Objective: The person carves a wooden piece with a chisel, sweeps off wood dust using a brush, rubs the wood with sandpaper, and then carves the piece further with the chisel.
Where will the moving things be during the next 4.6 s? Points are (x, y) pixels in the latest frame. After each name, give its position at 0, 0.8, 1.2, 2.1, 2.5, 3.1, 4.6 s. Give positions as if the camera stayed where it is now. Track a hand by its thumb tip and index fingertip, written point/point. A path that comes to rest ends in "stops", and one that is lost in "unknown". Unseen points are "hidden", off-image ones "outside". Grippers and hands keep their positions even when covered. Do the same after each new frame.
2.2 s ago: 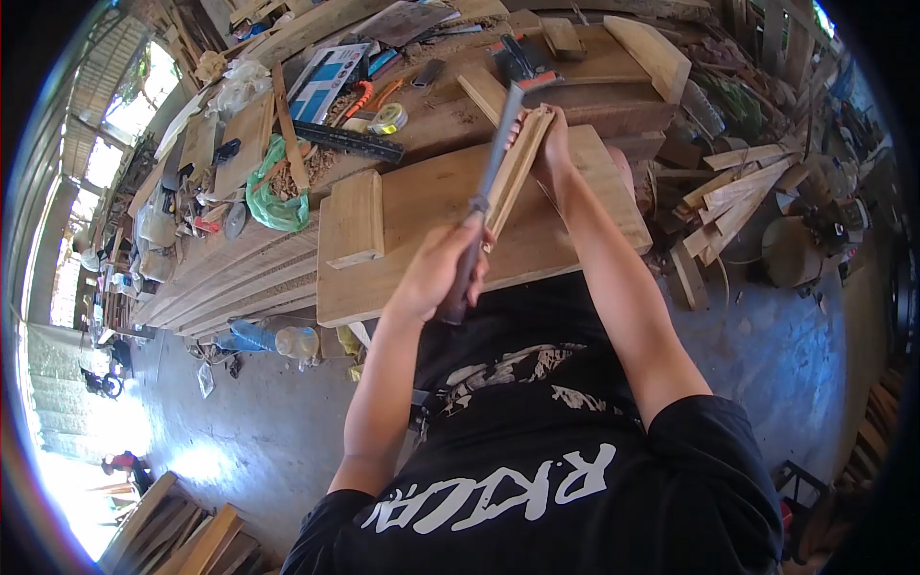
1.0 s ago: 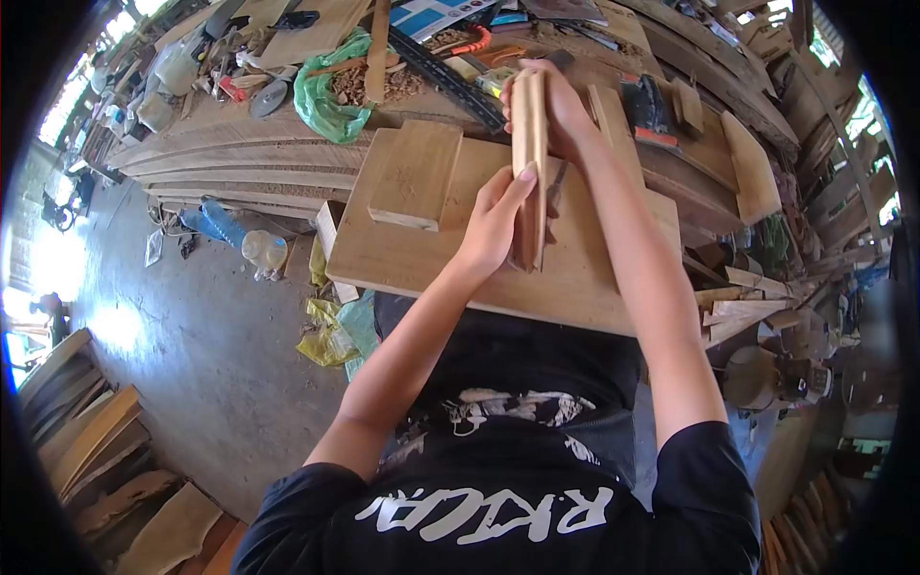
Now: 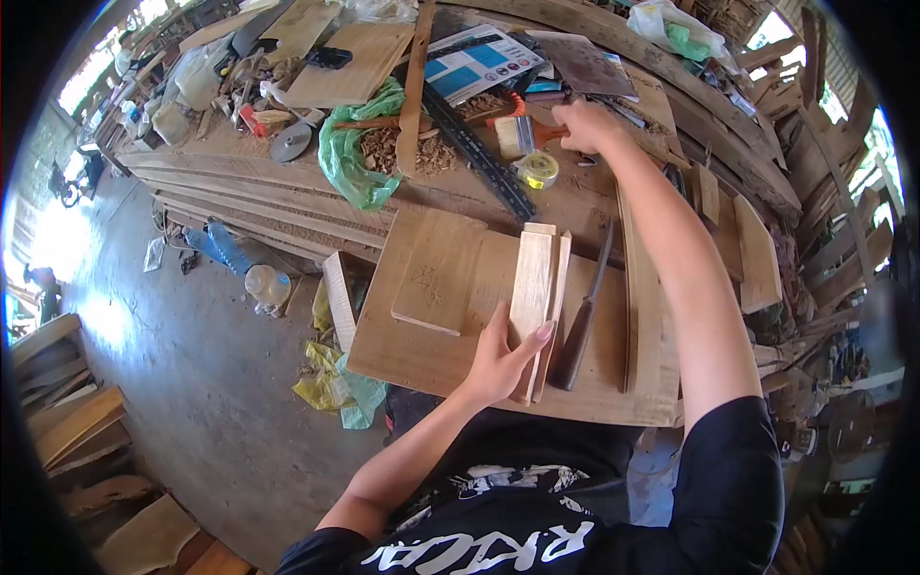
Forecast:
grooved wooden piece: (536, 309) (532, 331) (526, 330) (548, 343) (544, 333) (553, 349) (548, 347)
orange-handled paintbrush: (535, 134) (642, 259) (570, 310) (622, 299) (551, 391) (635, 298) (604, 331)
left hand: (546, 325)/(533, 313) (517, 313)/(547, 327) (516, 315)/(539, 323) (539, 327)/(549, 322) (530, 322)/(546, 323) (548, 333)/(564, 336) (546, 336)/(559, 337)
right hand: (564, 142)/(563, 125) (687, 298)/(689, 291) (603, 352)/(615, 350) (663, 338)/(656, 342) (597, 380)/(597, 392) (659, 348)/(668, 345) (635, 367)/(641, 374)

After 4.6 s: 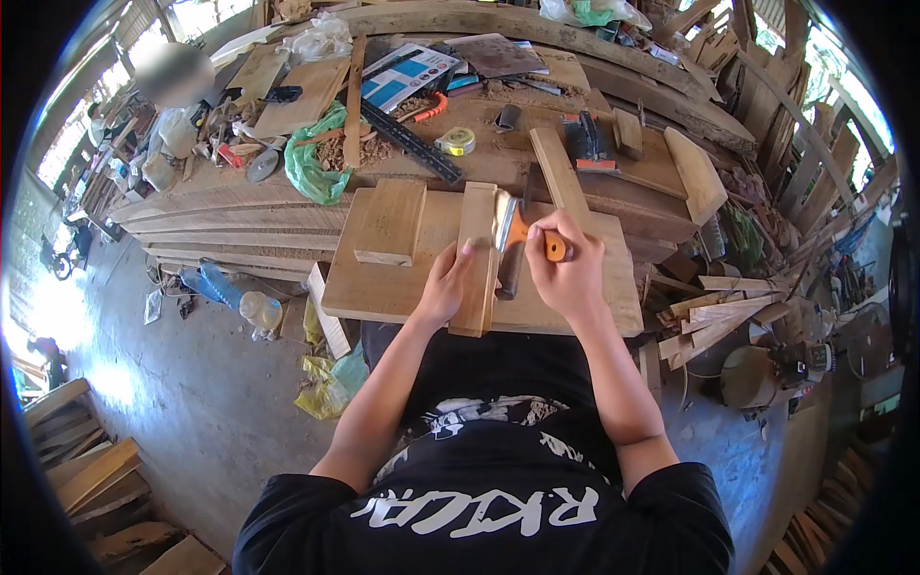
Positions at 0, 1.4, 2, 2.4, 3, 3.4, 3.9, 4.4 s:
grooved wooden piece: (476, 259) (470, 255) (476, 258) (485, 245) (481, 239) (489, 251) (513, 244) (504, 283)
orange-handled paintbrush: (519, 230) (502, 299) (510, 253) (483, 308) (481, 260) (495, 256) (526, 301) (478, 263)
left hand: (468, 244)/(487, 251) (465, 241)/(477, 242) (466, 245)/(481, 248) (464, 249)/(466, 239) (488, 243)/(462, 213) (511, 254)/(462, 229) (545, 304)/(534, 290) (494, 257)/(479, 248)
right hand: (533, 230)/(541, 234) (510, 270)/(519, 278) (529, 232)/(535, 241) (494, 265)/(504, 275) (528, 226)/(513, 226) (537, 245)/(500, 255) (551, 252)/(517, 246) (527, 271)/(500, 280)

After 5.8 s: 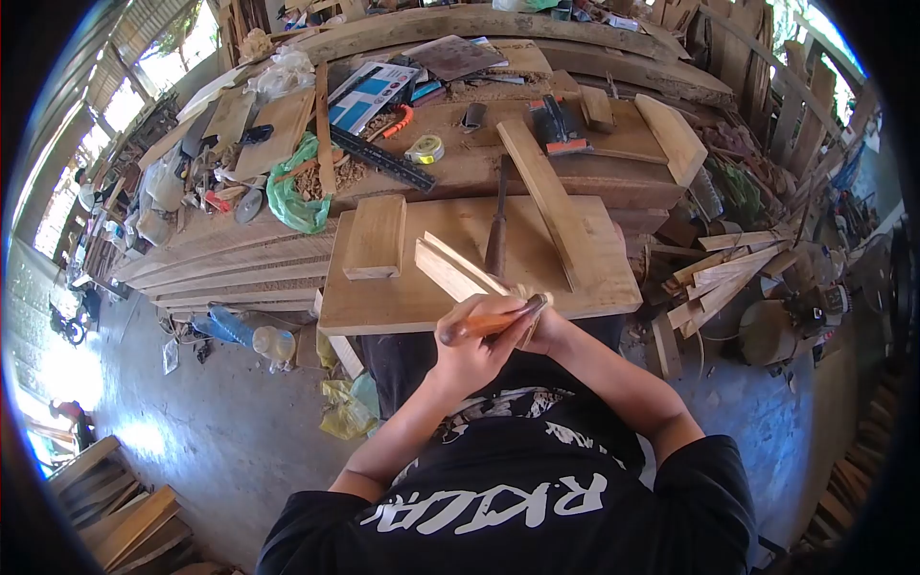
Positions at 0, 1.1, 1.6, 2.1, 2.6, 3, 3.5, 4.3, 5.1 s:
grooved wooden piece: (471, 285) (473, 295) (472, 281) (468, 301) (473, 304) (468, 307) (471, 303) (463, 297) (467, 281)
orange-handled paintbrush: (500, 322) (423, 270) (489, 325) (383, 272) (450, 300) (431, 293) (416, 280) (478, 336) (496, 352)
left hand: (521, 315)/(514, 302) (436, 265)/(430, 255) (508, 315)/(500, 299) (400, 255)/(390, 246) (467, 292)/(460, 276) (442, 280)/(433, 267) (430, 270)/(418, 256) (500, 319)/(499, 302) (504, 352)/(518, 341)
right hand: (505, 282)/(472, 283) (491, 276)/(464, 299) (506, 273)/(479, 283) (485, 285)/(456, 290) (495, 284)/(466, 300) (487, 283)/(458, 305) (492, 278)/(456, 302) (509, 286)/(477, 302) (516, 264)/(479, 275)

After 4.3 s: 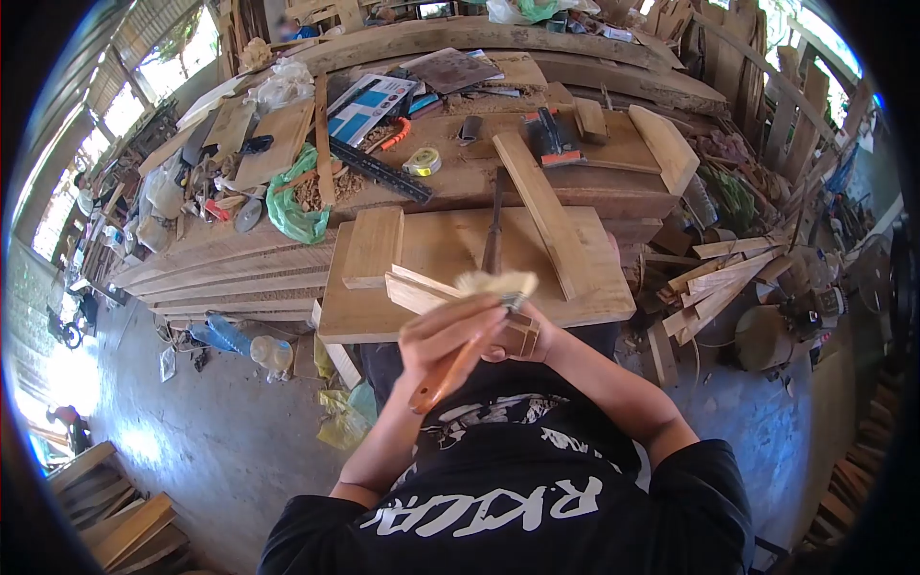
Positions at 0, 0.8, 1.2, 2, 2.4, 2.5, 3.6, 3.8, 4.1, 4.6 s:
grooved wooden piece: (460, 306) (464, 291) (468, 305) (471, 301) (471, 285) (467, 271) (482, 293) (477, 297) (468, 240) (498, 155)
orange-handled paintbrush: (474, 342) (490, 359) (399, 296) (390, 290) (467, 346) (466, 338) (406, 278) (377, 244) (375, 201) (453, 168)
left hand: (496, 326)/(494, 310) (500, 359)/(513, 347) (407, 294)/(413, 282) (402, 289)/(402, 276) (491, 342)/(489, 325) (487, 338)/(484, 320) (424, 275)/(421, 259) (392, 237)/(389, 223) (383, 188)/(378, 188) (461, 166)/(433, 129)
right hand: (504, 295)/(473, 310) (512, 274)/(475, 285) (492, 281)/(455, 301) (494, 283)/(457, 297) (485, 284)/(470, 261) (486, 288)/(473, 264) (491, 280)/(476, 294) (486, 290)/(475, 299) (485, 225)/(481, 217) (518, 145)/(500, 156)

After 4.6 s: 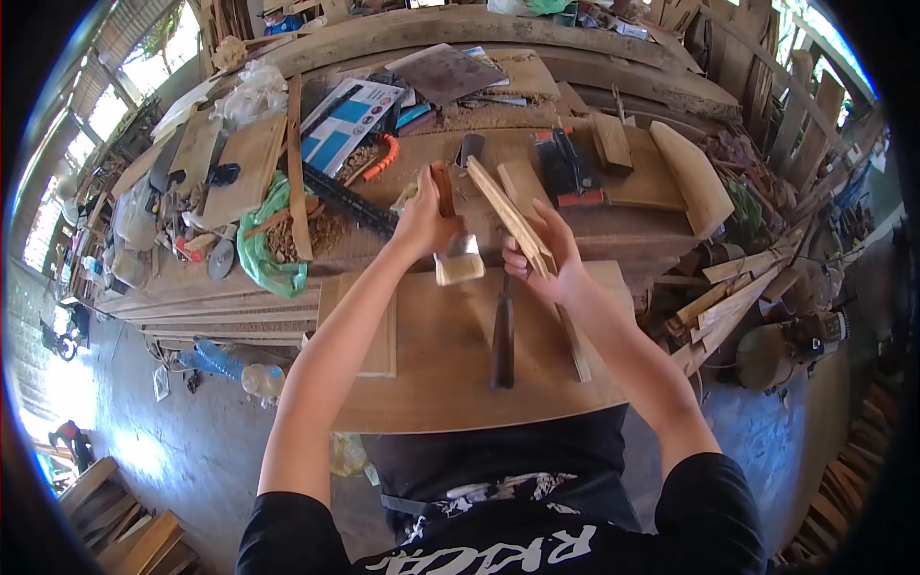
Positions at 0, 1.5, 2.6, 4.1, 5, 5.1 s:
grooved wooden piece: (510, 216) (458, 240) (474, 276) (454, 252) stops
orange-handled paintbrush: (453, 230) (445, 187) stops
dark folded sandpaper: (470, 148) (459, 148) (537, 263) (564, 267) (571, 274) (575, 275)
left hand: (461, 217)/(426, 167) (439, 222)/(468, 225) (457, 250)/(476, 256) (433, 267)/(432, 253) (439, 267)/(444, 256) (432, 272)/(445, 259)
right hand: (538, 202)/(513, 216) (454, 152)/(462, 147) (533, 264)/(532, 244) (551, 250)/(550, 248) (561, 259)/(566, 254) (564, 262)/(570, 255)

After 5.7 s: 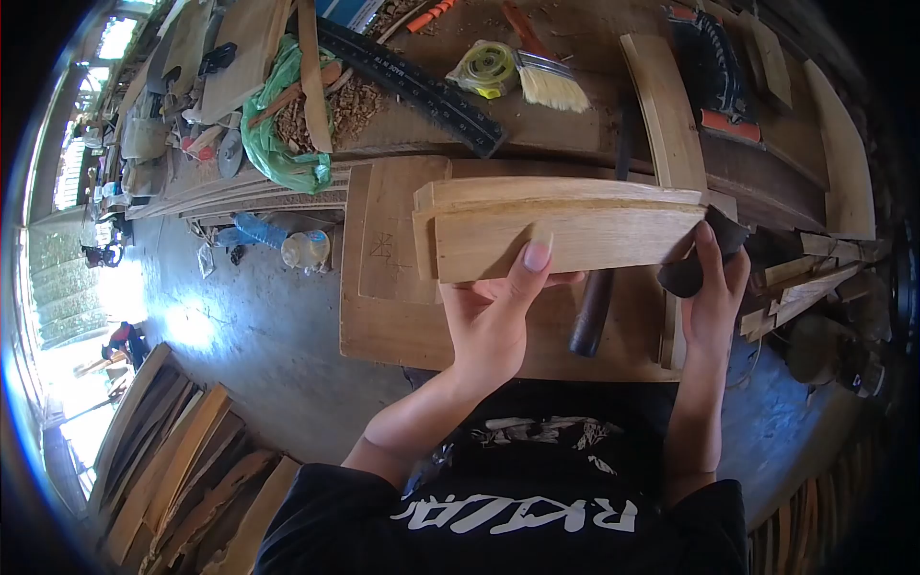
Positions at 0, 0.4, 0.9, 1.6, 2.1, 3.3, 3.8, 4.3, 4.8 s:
grooved wooden piece: (563, 230) (562, 237) (572, 226) (542, 301) (547, 233) (551, 249) (544, 238) (531, 230) (533, 235)
dark folded sandpaper: (704, 253) (698, 248) (711, 251) (655, 214) (573, 185) (583, 169) (570, 241) (551, 267) (541, 205)
left hand: (531, 252)/(531, 210) (542, 261)/(535, 218) (511, 251)/(533, 197) (544, 246)/(600, 244) (519, 146)/(551, 142) (530, 164)/(581, 180) (523, 159)/(563, 176) (519, 159)/(559, 172) (524, 159)/(562, 149)
right hand: (704, 227)/(698, 221) (702, 215)/(688, 223) (709, 221)/(701, 222) (656, 203)/(644, 185) (570, 149)/(586, 135) (573, 149)/(594, 136) (556, 237)/(580, 219) (548, 256)/(566, 235) (540, 183)/(550, 143)

